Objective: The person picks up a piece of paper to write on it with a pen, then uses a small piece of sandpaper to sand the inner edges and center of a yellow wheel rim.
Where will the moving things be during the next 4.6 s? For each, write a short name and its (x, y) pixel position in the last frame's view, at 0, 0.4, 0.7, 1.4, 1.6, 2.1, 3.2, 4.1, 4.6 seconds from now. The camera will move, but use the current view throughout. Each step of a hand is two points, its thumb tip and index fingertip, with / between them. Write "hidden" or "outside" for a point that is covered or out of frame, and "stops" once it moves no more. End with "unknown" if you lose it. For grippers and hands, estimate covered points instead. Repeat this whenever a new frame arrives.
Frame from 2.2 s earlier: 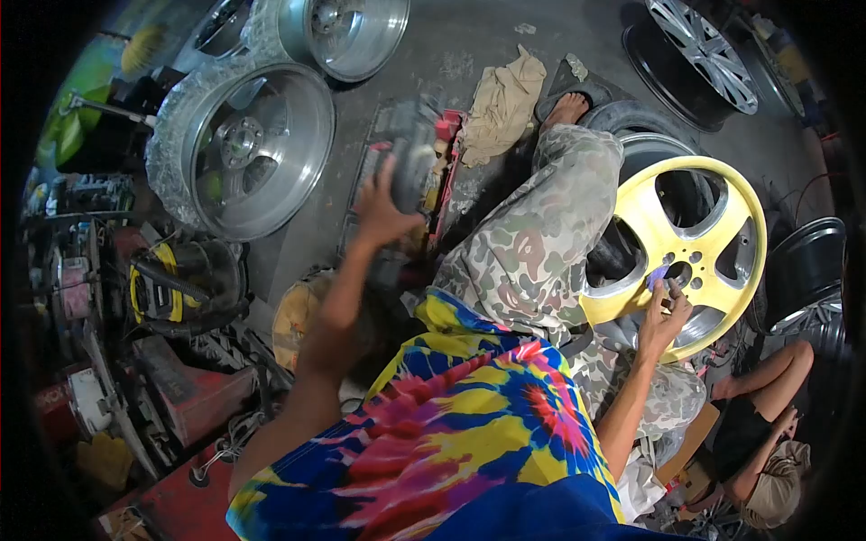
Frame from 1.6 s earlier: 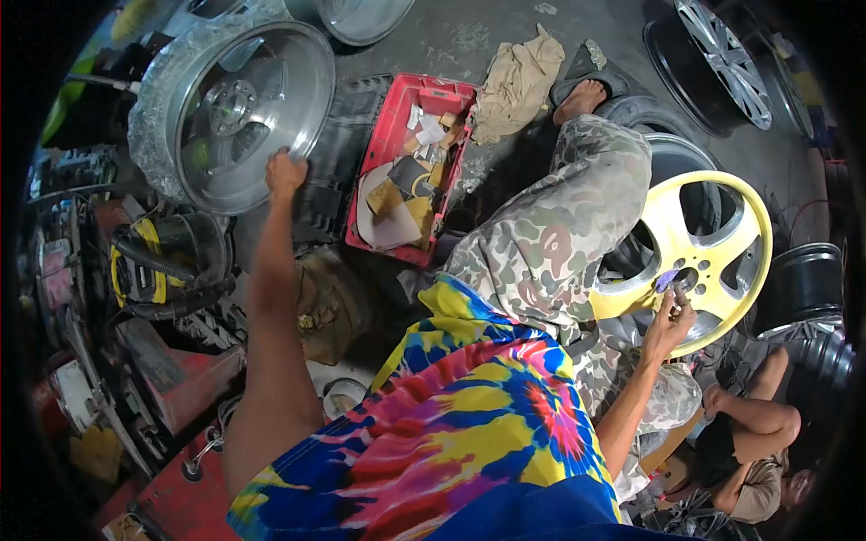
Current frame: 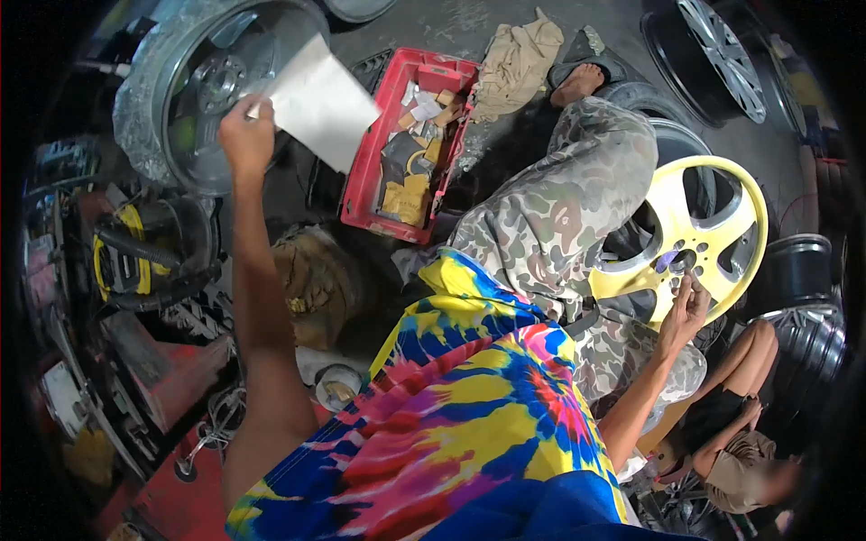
white sheet of paper: (319, 103) (396, 103) (361, 123) (671, 239) (725, 280) (633, 372) (639, 362) stops
left hand: (272, 112)/(263, 98) (353, 74)/(348, 63) (331, 123)/(326, 109) (703, 243)/(734, 221) (512, 46)/(525, 46) (405, 167)/(395, 149) (431, 160)/(406, 141) (446, 134)/(451, 129) (446, 125)/(450, 119)
right hand: (685, 279)/(685, 275) (595, 279)/(601, 265) (667, 384)/(669, 377) (673, 261)/(714, 220) (720, 314)/(726, 304) (634, 400)/(634, 398) (638, 384)/(646, 383) stops

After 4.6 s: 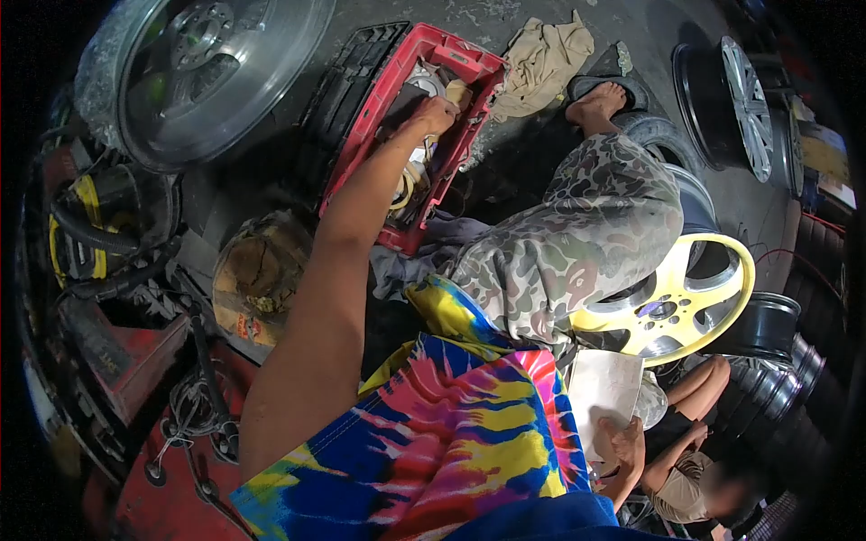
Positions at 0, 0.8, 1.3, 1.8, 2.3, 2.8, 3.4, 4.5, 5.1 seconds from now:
white sheet of paper: (605, 396) (614, 395) (646, 400) (631, 414) (652, 449) (634, 423) (633, 416) (681, 394) (426, 118)
pen with red ends: hidden hidden hidden hidden (640, 463) (623, 453) (624, 453) (678, 368) hidden
left hand: (452, 118)/(457, 111) (443, 114)/(435, 117) (446, 111)/(439, 123) (723, 323)/(719, 324) (671, 451)/(673, 445) (650, 422)/(649, 408) (650, 416)/(647, 406) (679, 386)/(675, 377) (406, 71)/(389, 66)
right hand: (605, 422)/(607, 419) (614, 417)/(613, 418) (642, 420)/(637, 422) (633, 430)/(641, 426) (657, 447)/(673, 452) (639, 437)/(634, 443) (640, 429)/(636, 441) (659, 382)/(646, 386) (626, 306)/(635, 285)

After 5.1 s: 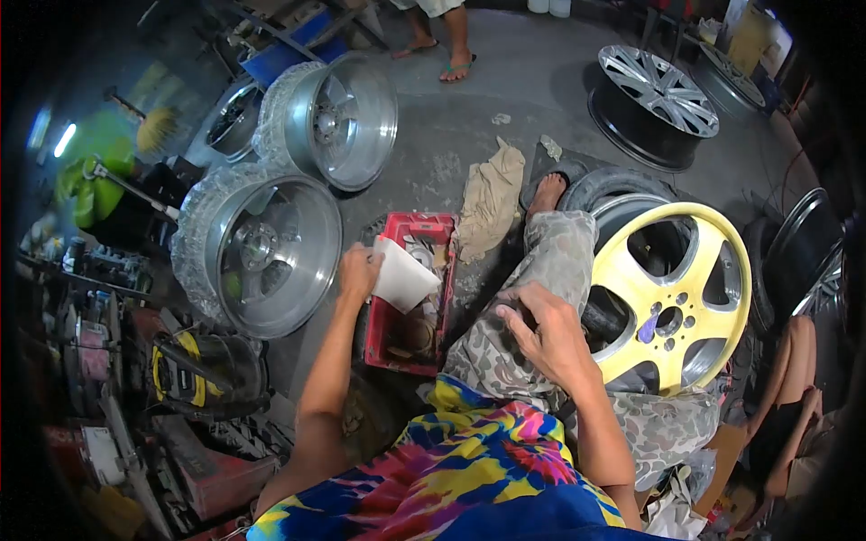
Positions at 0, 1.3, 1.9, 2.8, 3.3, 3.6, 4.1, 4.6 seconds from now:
small purple sandpaper piece: (648, 327) (639, 329) (635, 339) (645, 334) (686, 318) (683, 319) (680, 309) (678, 298)
left hand: (377, 250)/(369, 251) (676, 202)/(680, 194) (685, 212)/(680, 197) stops
right hand: (505, 313)/(512, 298) (647, 332)/(653, 334) (640, 339)/(640, 336) (646, 331)/(632, 345) (683, 329)/(688, 321) (682, 322)/(675, 333) (689, 335)/(688, 328) (682, 308)/(681, 293)

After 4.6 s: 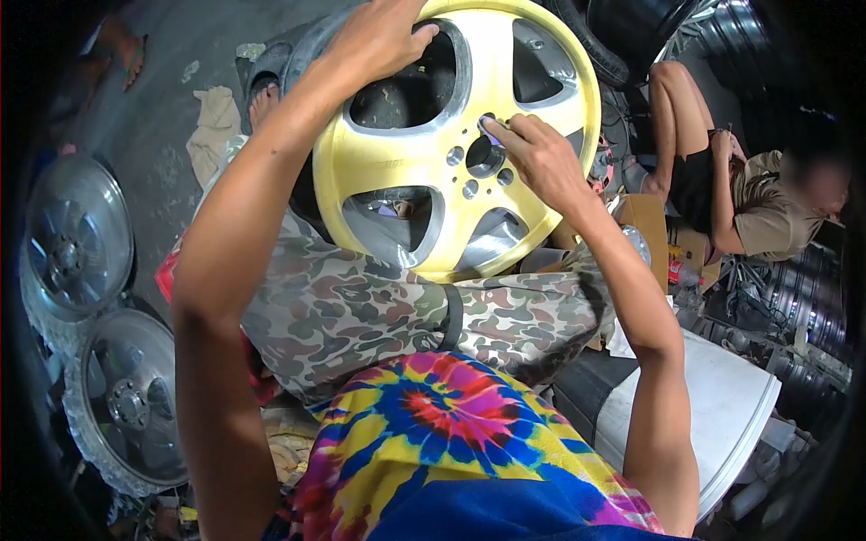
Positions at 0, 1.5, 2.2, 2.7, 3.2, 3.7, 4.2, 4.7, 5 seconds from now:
small purple sandpaper piece: (491, 133) (492, 130) (465, 161) (455, 162) (486, 172) (471, 188) (471, 187) (552, 172) (538, 171)
left hand: (435, 21)/(419, 7) (435, 22)/(421, 8) (438, 25)/(422, 7) (438, 23)/(423, 6) (439, 25)/(423, 7) (435, 22)/(420, 4) (434, 21)/(418, 6) (427, 17)/outside (335, 111)/(314, 129)
right hand: (505, 141)/(493, 123) (495, 136)/(495, 143) (465, 159)/(451, 177) (472, 181)/(463, 153) (499, 170)/(484, 184) (464, 190)/(457, 210) (495, 211)/(476, 183) (548, 177)/(534, 175) (537, 169)/(534, 176)

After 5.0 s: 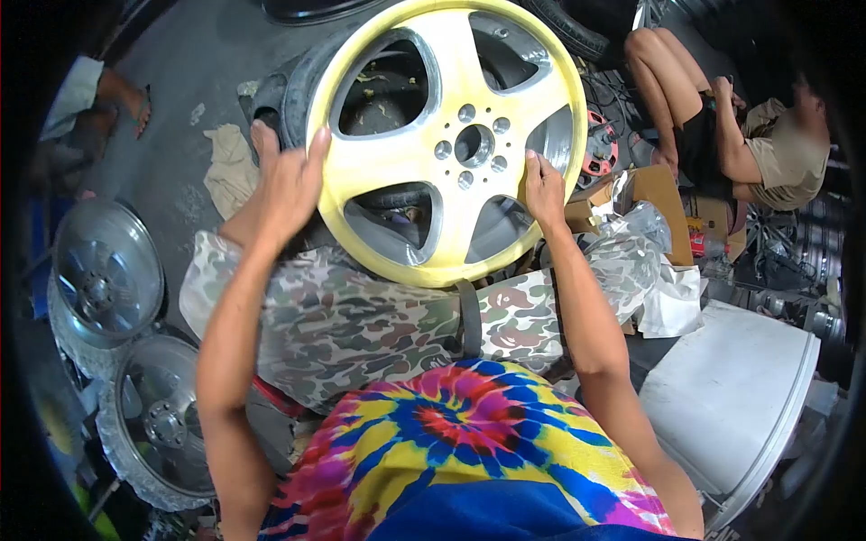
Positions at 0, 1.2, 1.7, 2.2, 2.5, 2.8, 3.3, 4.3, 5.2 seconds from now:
small purple sandpaper piece: (532, 156) (473, 188) (473, 181) (509, 42) (510, 47) (505, 40) (516, 34) (525, 41) (512, 56)
left hand: (321, 129)/(309, 149) (398, 7)/(360, 30) (401, 8)/(368, 26) (404, 13)/(364, 35) (411, 14)/(379, 30) (407, 10)/(372, 27) (408, 10)/(376, 34) (411, 8)/(375, 32) (405, 4)/(374, 23)
right hand: (529, 153)/(530, 162) (477, 202)/(479, 197) (473, 179)/(473, 196) (516, 54)/(507, 35) (522, 63)/(508, 45) (520, 45)/(509, 34) (528, 43)/(514, 33) (531, 58)/(526, 37) (533, 74)/(518, 52)

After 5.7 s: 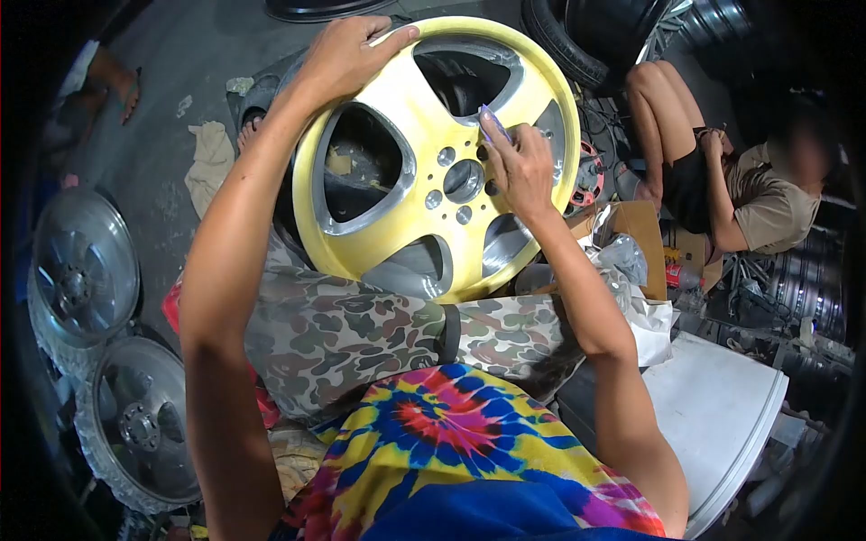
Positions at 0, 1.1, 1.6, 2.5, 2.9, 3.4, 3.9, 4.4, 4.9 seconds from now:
small purple sandpaper piece: (489, 119) (480, 122) (479, 115) hidden hidden (469, 119) (470, 121) (514, 93) (478, 117)
left hand: (417, 32)/(376, 48) (413, 33)/(377, 46) (415, 33)/(373, 53) (411, 28)/(383, 46) (411, 28)/(380, 47) (416, 26)/(385, 44) (424, 36)/(381, 50) (435, 40)/(403, 25) (392, 46)/(352, 63)
right hand: (486, 147)/(483, 118) (472, 147)/(479, 120) (473, 138)/(474, 118) (424, 87)/(426, 71) (406, 67)/(412, 55) (470, 139)/(470, 123) (476, 130)/(478, 124) (513, 101)/(513, 90) (488, 138)/(483, 124)

